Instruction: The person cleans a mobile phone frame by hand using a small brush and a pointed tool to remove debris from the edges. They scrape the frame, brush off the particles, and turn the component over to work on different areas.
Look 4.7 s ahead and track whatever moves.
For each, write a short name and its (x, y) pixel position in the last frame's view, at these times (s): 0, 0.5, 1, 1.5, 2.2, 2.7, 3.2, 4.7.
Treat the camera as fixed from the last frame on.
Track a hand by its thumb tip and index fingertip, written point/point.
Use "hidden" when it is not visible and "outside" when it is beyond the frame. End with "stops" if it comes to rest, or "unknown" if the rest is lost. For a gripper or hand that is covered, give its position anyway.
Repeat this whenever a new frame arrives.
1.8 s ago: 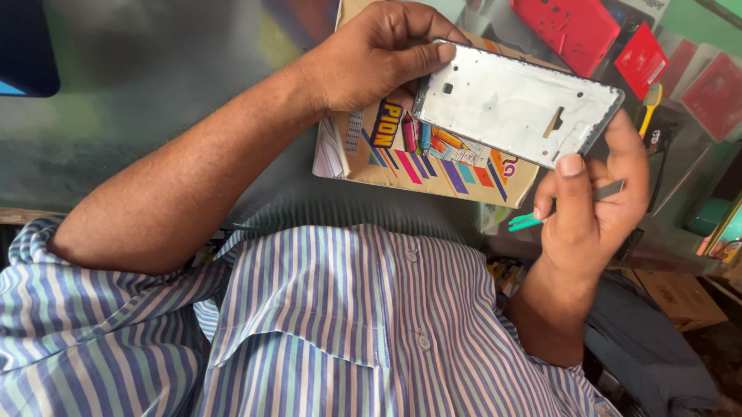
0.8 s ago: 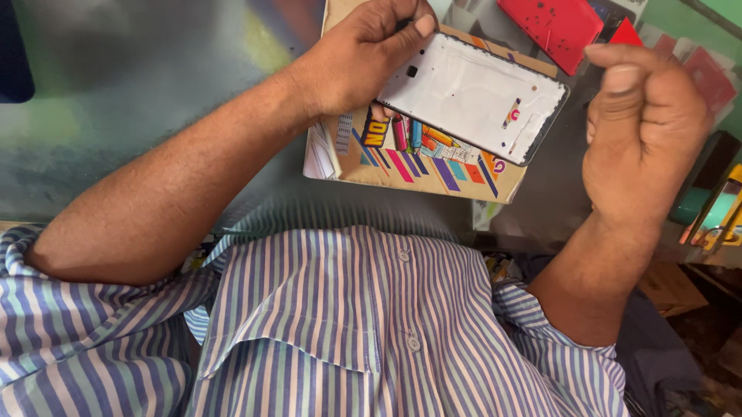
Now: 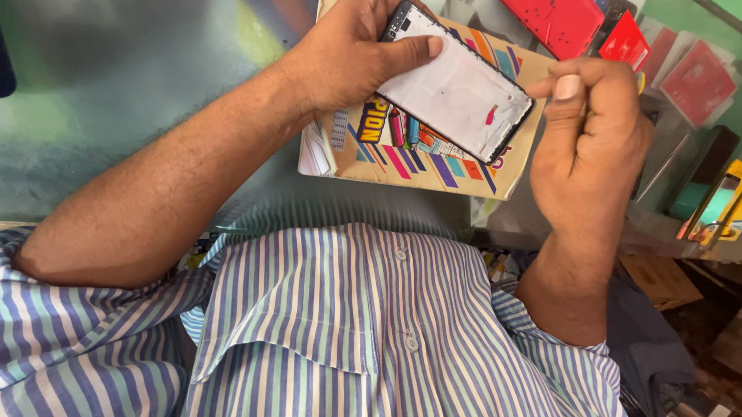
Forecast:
silver phone frame with black rim: (450, 86) (446, 69) (441, 68) (436, 75) (433, 77) (428, 79) (420, 84) (416, 108)
green-handled blade tool: hidden hidden hidden (556, 136) (546, 131) (502, 110) (472, 80) hidden
left hand: (435, 46)/(437, 18) (426, 39)/(436, 27) (416, 19)/(426, 4) (414, 23)/(425, 10) (413, 25)/(424, 7) (416, 34)/(426, 12) (412, 39)/(422, 24) (421, 69)/(418, 67)
right hand: (570, 80)/(566, 82) (543, 88)/(557, 92) (564, 81)/(572, 44) (503, 82)/(509, 84) (488, 75)/(495, 82) (464, 59)/(470, 64) (446, 50)/(453, 55) (429, 45)/(433, 42)

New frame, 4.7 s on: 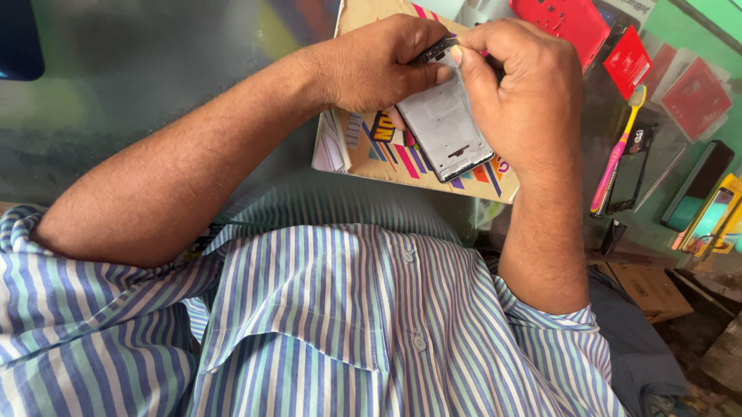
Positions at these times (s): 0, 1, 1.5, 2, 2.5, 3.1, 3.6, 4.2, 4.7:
silver phone frame with black rim: (442, 111) (442, 106) (434, 108) (408, 114) (405, 120) (403, 116) (402, 118) (408, 117) (401, 122)
green-handled blade tool: hidden hidden hidden (510, 108) (502, 114) (496, 103) (499, 104) (504, 106) (482, 101)
left hand: (451, 75)/(445, 74) (456, 69)/(461, 60) (454, 75)/(465, 66) (450, 78)/(463, 69) (448, 84)/(447, 71) (449, 83)/(453, 72) (450, 87)/(460, 76) (450, 83)/(455, 68) (453, 92)/(453, 81)
right hand: (465, 52)/(469, 49) (497, 48)/(499, 58) (504, 62)/(508, 71) (481, 74)/(488, 76) (477, 80)/(484, 83) (471, 72)/(476, 74) (463, 65)/(471, 68) (476, 74)/(485, 79) (454, 69)/(466, 77)

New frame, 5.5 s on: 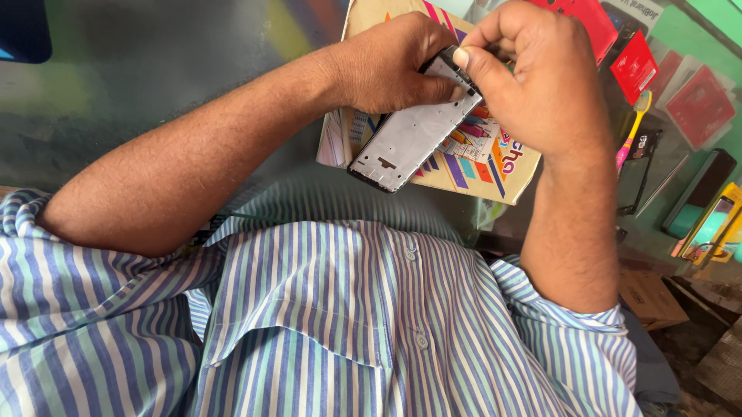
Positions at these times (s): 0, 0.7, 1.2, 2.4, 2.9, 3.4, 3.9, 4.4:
silver phone frame with black rim: (417, 119) (414, 127) (414, 129) (424, 139) (430, 158) (442, 168) (423, 126) (432, 124)
green-handled blade tool: (507, 94) (518, 90) (495, 109) hidden hidden hidden (541, 135) (539, 153)
left hand: (456, 99)/(454, 80) (457, 108)/(458, 92) (449, 103)/(441, 88) (470, 125)/(474, 102) (481, 133)/(472, 126) (485, 150)/(480, 140) (464, 117)/(467, 100) (473, 110)/(469, 104)
right hand: (466, 55)/(474, 53) (471, 71)/(478, 56) (449, 77)/(457, 79) (480, 73)/(486, 71) (496, 93)/(500, 87) (497, 115)/(496, 106) (549, 85)/(556, 85) (541, 96)/(536, 99)

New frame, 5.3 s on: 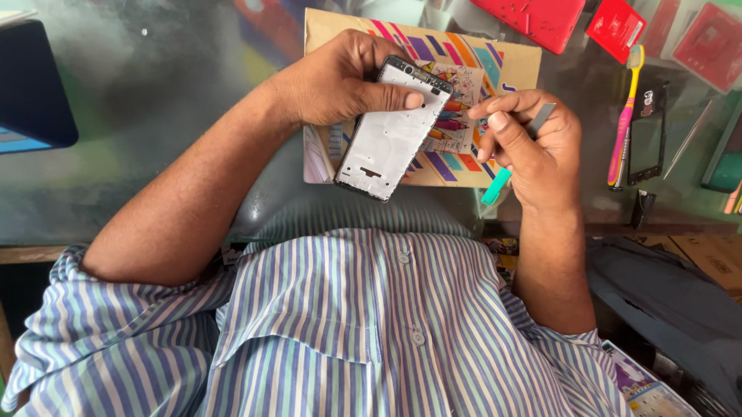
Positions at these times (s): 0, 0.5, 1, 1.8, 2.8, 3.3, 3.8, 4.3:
green-handled blade tool: (517, 155) (496, 148) (458, 123) (453, 120) (468, 124) hidden hidden hidden
right hand: (500, 119)/(499, 116) (452, 89)/(455, 81) (427, 79)/(434, 71) (425, 77)/(437, 75) (445, 82)/(438, 68) (430, 81)/(429, 78) (452, 88)/(460, 92) (436, 81)/(438, 76)

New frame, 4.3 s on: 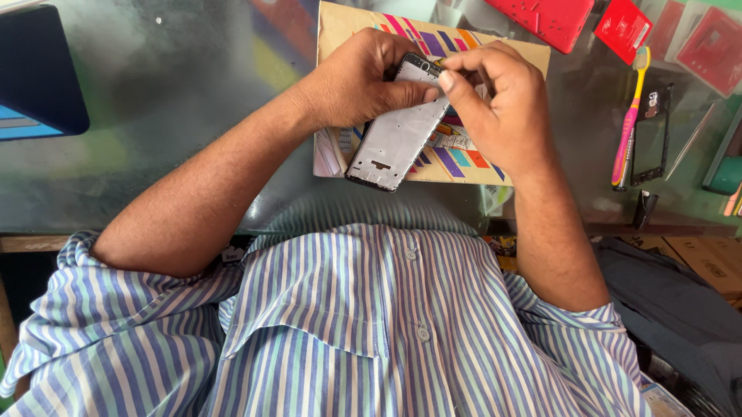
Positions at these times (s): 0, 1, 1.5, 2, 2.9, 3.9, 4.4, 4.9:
silver phone frame with black rim: (401, 122) (400, 124) (401, 126) (401, 129) (406, 121) (425, 134) (439, 84) (422, 109)
green-handled blade tool: hidden hidden hidden hidden (506, 83) (519, 132) (524, 150) (529, 180)
left hand: (435, 98)/(434, 88) (433, 100)/(431, 90) (431, 104)/(425, 87) (428, 106)/(417, 87) (432, 102)/(434, 84) (450, 103)/(445, 85) (436, 78)/(450, 56) (412, 115)/(414, 70)
right hand: (450, 75)/(451, 70) (440, 82)/(447, 69) (443, 68)/(455, 73) (424, 71)/(436, 66) (480, 65)/(486, 73) (467, 80)/(471, 74) (502, 105)/(511, 104) (524, 132)/(507, 121)

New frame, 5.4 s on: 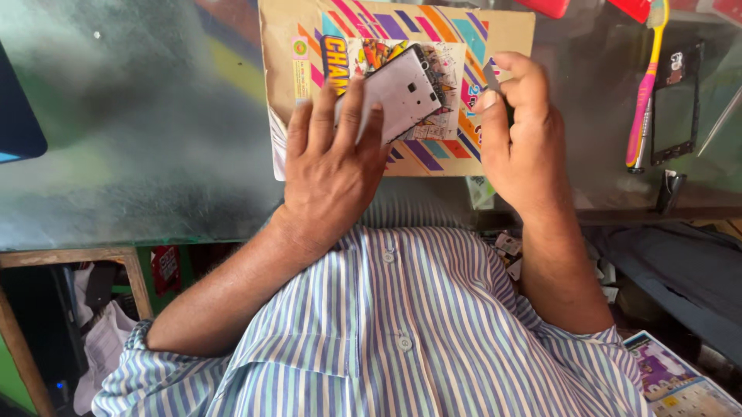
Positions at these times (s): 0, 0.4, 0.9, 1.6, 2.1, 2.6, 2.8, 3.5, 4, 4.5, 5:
silver phone frame with black rim: (380, 102) (376, 103) (377, 101) (376, 96) (376, 92) (377, 90) (375, 90) (374, 92) (372, 93) (353, 76) (348, 78)
green-handled blade tool: (496, 90) (452, 94) (468, 101) (449, 91) (464, 74) (481, 53) (489, 44) (444, 68) (486, 49) (452, 47) (490, 45)
left hand: (383, 151)/(381, 106) (384, 152)/(398, 110) (383, 152)/(395, 114) (381, 147)/(395, 112) (380, 147)/(395, 111) (377, 149)/(397, 112) (377, 149)/(398, 113) (375, 148)/(394, 112) (372, 149)/(392, 113) (361, 141)/(376, 107) (383, 149)/(387, 100)
right hand: (494, 91)/(497, 63) (453, 115)/(447, 85) (452, 83)/(455, 70) (435, 71)/(442, 76) (424, 53)/(433, 57) (433, 40)/(437, 44) (426, 33)/(429, 30) (430, 49)/(440, 51) (424, 33)/(426, 35) (434, 39)/(439, 42) (425, 31)/(428, 33)

